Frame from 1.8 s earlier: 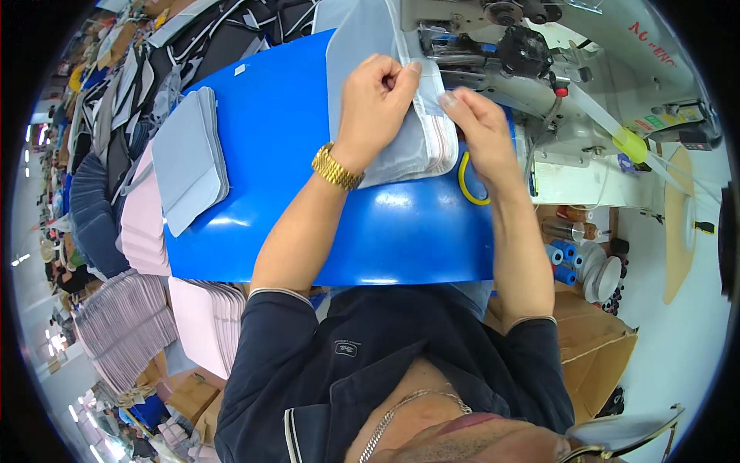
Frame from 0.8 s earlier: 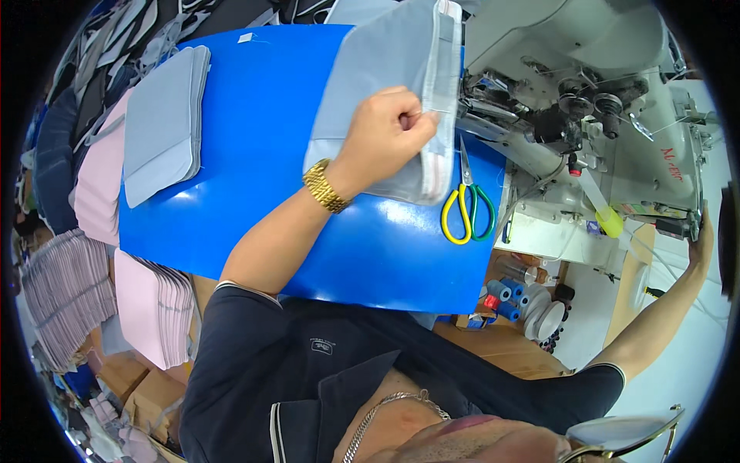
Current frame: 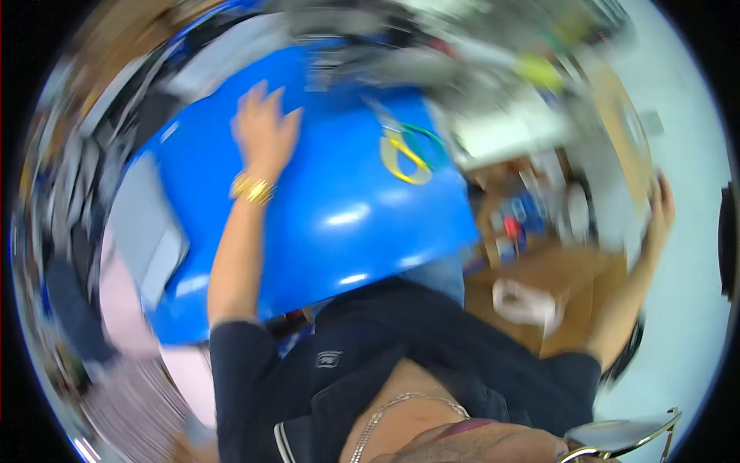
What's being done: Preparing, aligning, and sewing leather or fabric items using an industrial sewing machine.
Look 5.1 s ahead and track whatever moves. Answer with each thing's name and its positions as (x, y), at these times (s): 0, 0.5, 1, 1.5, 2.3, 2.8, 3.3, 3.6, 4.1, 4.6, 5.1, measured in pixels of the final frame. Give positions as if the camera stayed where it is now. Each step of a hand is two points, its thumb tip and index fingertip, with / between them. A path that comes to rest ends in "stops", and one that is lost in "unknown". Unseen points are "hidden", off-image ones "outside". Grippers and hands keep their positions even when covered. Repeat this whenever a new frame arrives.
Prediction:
pink zipper strip loop: (526, 303) (540, 311) (546, 314) (390, 225) (311, 186) (294, 182) (289, 210) (309, 228) (321, 253) (321, 253) (334, 181)
gray fabric panel with pocket: (147, 229) (147, 229) (147, 229) (147, 229) (147, 229) (141, 234) (226, 268) (275, 294) (287, 298) (284, 297) (281, 294)
left hand: (294, 112)/(277, 91) (332, 165)/(324, 142) (472, 270)/(488, 236) (319, 209)/(324, 213) (163, 221)/(156, 215) (180, 259)/(174, 253) (297, 272)/(296, 260) (298, 243)/(294, 235) (312, 261)/(304, 256) (309, 255)/(300, 250) (250, 242)/(249, 233)
right hand: (655, 180)/(657, 170) (550, 316)/(552, 300) (529, 292)/(528, 280) (443, 256)/(451, 241) (357, 189)/(351, 182) (336, 197)/(336, 202) (315, 234)/(316, 241) (326, 260)/(335, 262) (325, 275)/(336, 268) (324, 274)/(333, 270) (333, 272)/(330, 264)

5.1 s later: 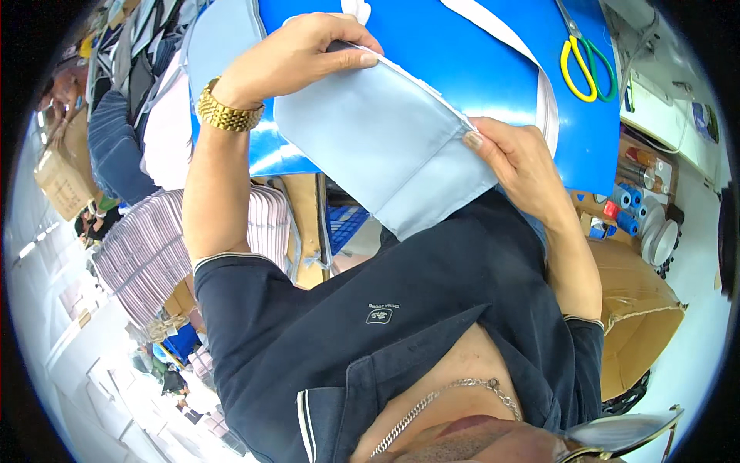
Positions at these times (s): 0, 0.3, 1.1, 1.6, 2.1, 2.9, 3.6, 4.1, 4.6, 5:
pink zipper strip loop: (509, 41) (487, 2) outside outside outside outside outside (524, 3) (526, 6) (530, 26)
gray fabric panel with pocket: (387, 139) (400, 95) outside outside outside outside outside outside outside (444, 54)
left hand: (373, 60)/(372, 54) (396, 9)/(394, 7) outside unknown
right hand: (469, 138)/(464, 129) (502, 105)/(496, 100) (591, 36)/(580, 48) outside outside outside outside outside outside outside

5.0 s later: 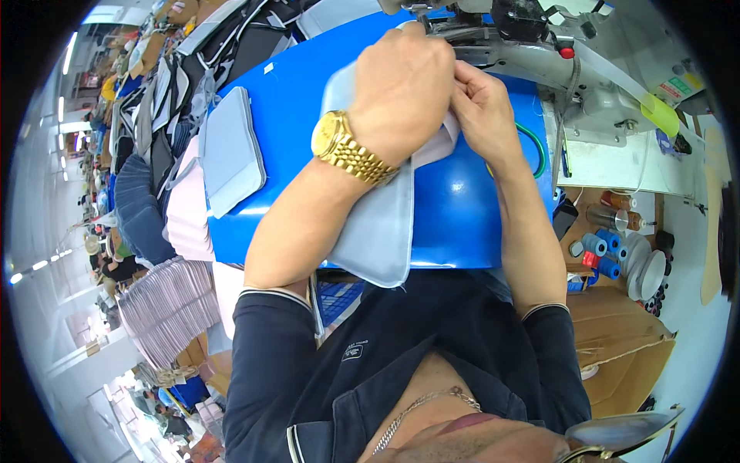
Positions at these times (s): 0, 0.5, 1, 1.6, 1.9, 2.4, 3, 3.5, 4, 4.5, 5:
pink zipper strip loop: (437, 141) (445, 86) (452, 80) (431, 118) (429, 95) (458, 158) (451, 131) (460, 177) (422, 135) (414, 98) (431, 120)
gray fabric panel with pocket: (370, 185) (396, 145) (373, 110) (352, 51) (340, 39) (354, 126) (385, 116) (401, 102) (395, 72) (345, 100) (408, 179)
left hand: (427, 82)/(424, 61) (432, 251)/(456, 230) (404, 202)/(448, 177) (386, 97)/(429, 81) (385, 70)/(420, 51) (422, 66)/(422, 56) (410, 195)/(427, 164) (404, 181)/(443, 156) (387, 104)/(429, 85) (381, 62)/(420, 42) (423, 66)/(427, 50)
right hand: (438, 82)/(423, 60) (437, 84)/(422, 65) (442, 76)/(422, 62) (440, 77)/(423, 61) (437, 73)/(425, 60) (433, 64)/(432, 64) (453, 168)/(437, 157) (462, 175)/(443, 171) (443, 107)/(427, 113) (423, 59)/(424, 80) (427, 127)/(436, 128)

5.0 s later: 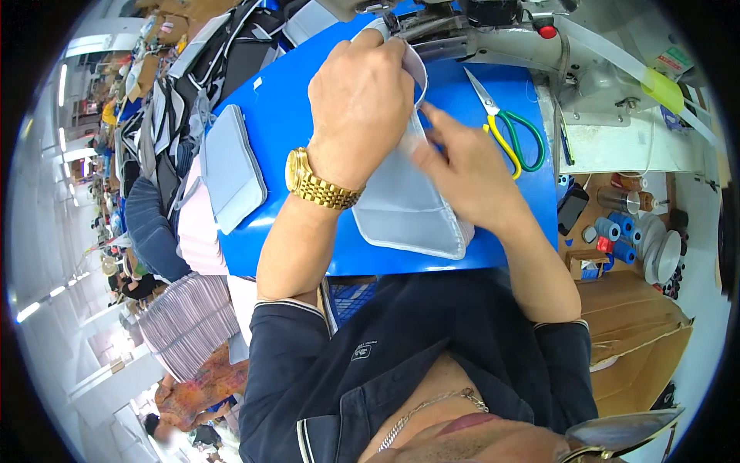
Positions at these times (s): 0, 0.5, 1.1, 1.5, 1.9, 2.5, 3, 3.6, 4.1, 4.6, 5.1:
pink zipper strip loop: (416, 122) (437, 146) (459, 174) (472, 191) (426, 152) (431, 99) hidden hidden hidden hidden hidden
gray fabric panel with pocket: (399, 185) (379, 143) (383, 129) (367, 119) (351, 89) (371, 61) (368, 52) (347, 67) (361, 118) (409, 170) (411, 178)
pink padded panel: (250, 313) (250, 313) (250, 313) (250, 313) (250, 313) (250, 313) (250, 313) (250, 313) (250, 313) (256, 318) (271, 307)
left hand: (397, 67)/(400, 49) (287, 118)/(271, 109) (333, 161)/(338, 150) (322, 153)/(325, 142) (300, 109)/(302, 103) (328, 101)/(305, 82) (409, 86)/(403, 41) (391, 88)/(400, 64) (405, 163)/(423, 133) (242, 284)/(236, 282) (247, 312)/(241, 318)
right hand: (408, 132)/(421, 130) (418, 129)/(427, 151) (533, 37)/(526, 50) (442, 152)/(464, 176) (422, 90)/(434, 116) unknown

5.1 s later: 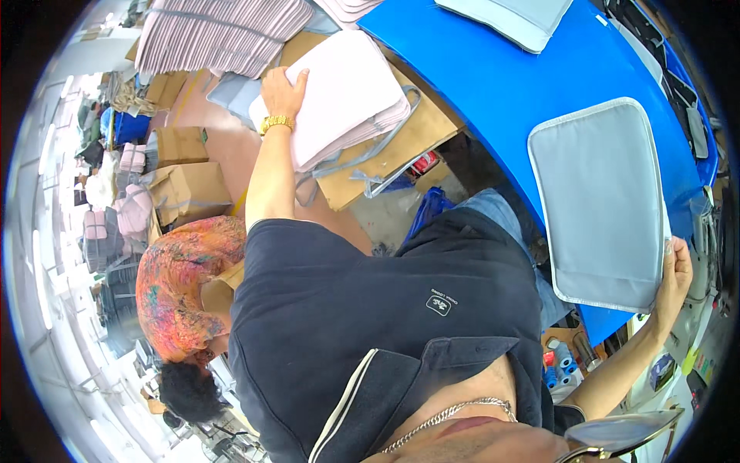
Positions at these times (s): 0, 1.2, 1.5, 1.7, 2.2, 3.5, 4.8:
pink zipper strip loop: hidden hidden hidden hidden hidden (652, 243) (685, 195)
gray fabric panel with pocket: (601, 206) (611, 232) (612, 231) (616, 237) (634, 230) (654, 180) (689, 166)
pink padded panel: (333, 93) (677, 158) (672, 153) (680, 155) hidden (683, 269) (706, 242)
left hand: (304, 69)/(286, 68) (652, 215)/(652, 197) (651, 217)/(653, 203) (653, 222)/(656, 211) (684, 187)/(683, 176) (704, 178)/(710, 178) (682, 205)/(698, 220)
right hand: (668, 245)/(662, 246) (650, 252)/(660, 260) (650, 252)/(664, 265) (652, 255)/(666, 265) (671, 250)/(671, 235) (693, 224)/(692, 214) (677, 203)/(657, 208)

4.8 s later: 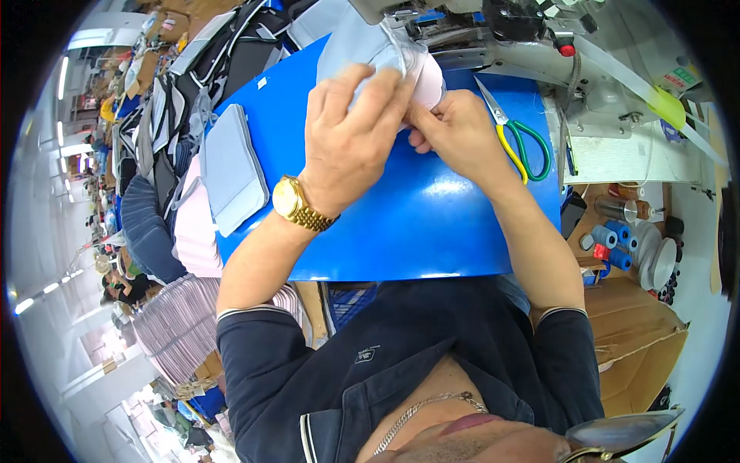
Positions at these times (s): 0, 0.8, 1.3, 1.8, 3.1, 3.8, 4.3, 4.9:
pink zipper strip loop: (413, 64) (429, 105) (439, 133) (433, 105) (409, 58) (363, 217) (434, 133) (433, 127)
gray fabric panel with pocket: (361, 64) (334, 89) (382, 127) (374, 102) (354, 57) (340, 113) (402, 147) (395, 126)
pink padded panel: (429, 81) (447, 146) (455, 190) hidden (424, 72) (378, 211) (478, 246) (469, 200)
left hand: (389, 112)/(412, 80) (418, 65)/(415, 51) (428, 110)/(427, 81) (449, 158)/(433, 127) (388, 103)/(407, 81) (419, 61)/(416, 48) (470, 279)/(476, 207) (439, 223)/(453, 201)
right hand: (400, 105)/(415, 130) (398, 76)/(400, 104) (436, 166)/(442, 177) (436, 159)/(437, 174) (401, 95)/(405, 114) (403, 77)/(403, 102) (431, 110)/(423, 72) (440, 129)/(435, 102)

